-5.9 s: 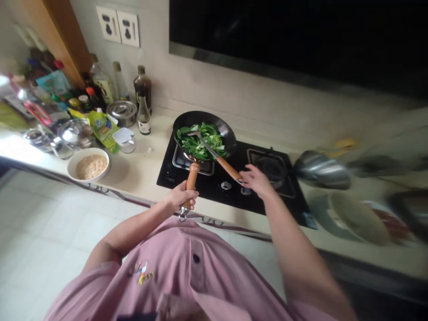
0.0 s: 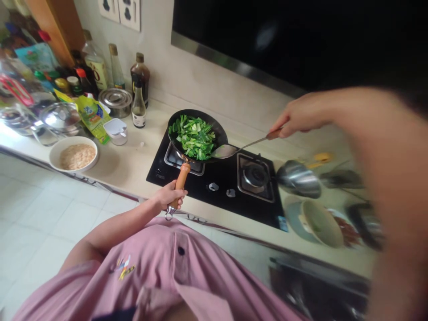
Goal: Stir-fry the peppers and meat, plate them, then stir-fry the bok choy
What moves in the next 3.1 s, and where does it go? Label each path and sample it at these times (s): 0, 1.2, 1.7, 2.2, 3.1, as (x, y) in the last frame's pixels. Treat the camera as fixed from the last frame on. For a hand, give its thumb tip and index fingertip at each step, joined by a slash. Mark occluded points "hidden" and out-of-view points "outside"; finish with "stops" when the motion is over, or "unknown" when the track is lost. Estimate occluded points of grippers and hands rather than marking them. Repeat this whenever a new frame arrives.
metal spatula with wooden handle: hidden (228, 116) (217, 130) (210, 128) (195, 123)

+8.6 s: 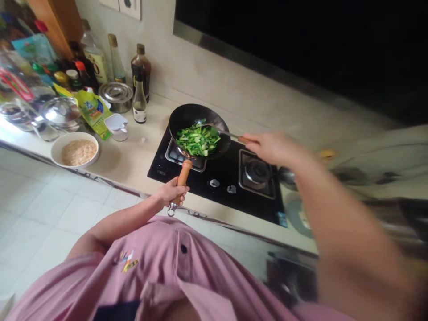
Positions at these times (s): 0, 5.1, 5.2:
metal spatula with wooden handle: (229, 135) hidden (244, 127)
chopped green bok choy: (198, 140) hidden (191, 133)

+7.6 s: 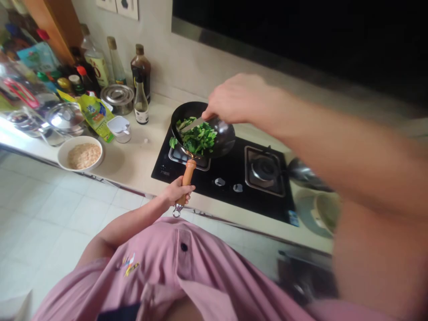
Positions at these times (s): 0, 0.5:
metal spatula with wooden handle: (196, 123) (196, 108)
right hand: (219, 115)/(209, 117) (220, 102)/(211, 99)

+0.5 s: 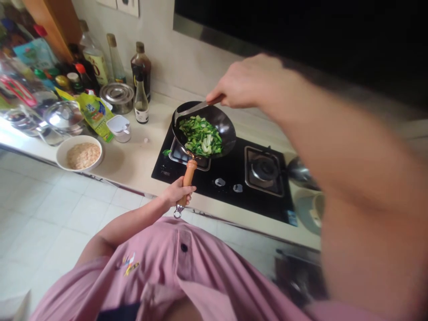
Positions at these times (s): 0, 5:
metal spatula with wooden handle: (197, 108) (240, 124)
chopped green bok choy: (200, 136) (201, 124)
left hand: (199, 187)/(189, 182) (195, 179)/(185, 177)
right hand: (222, 102)/(212, 98) (265, 129)/(257, 130)

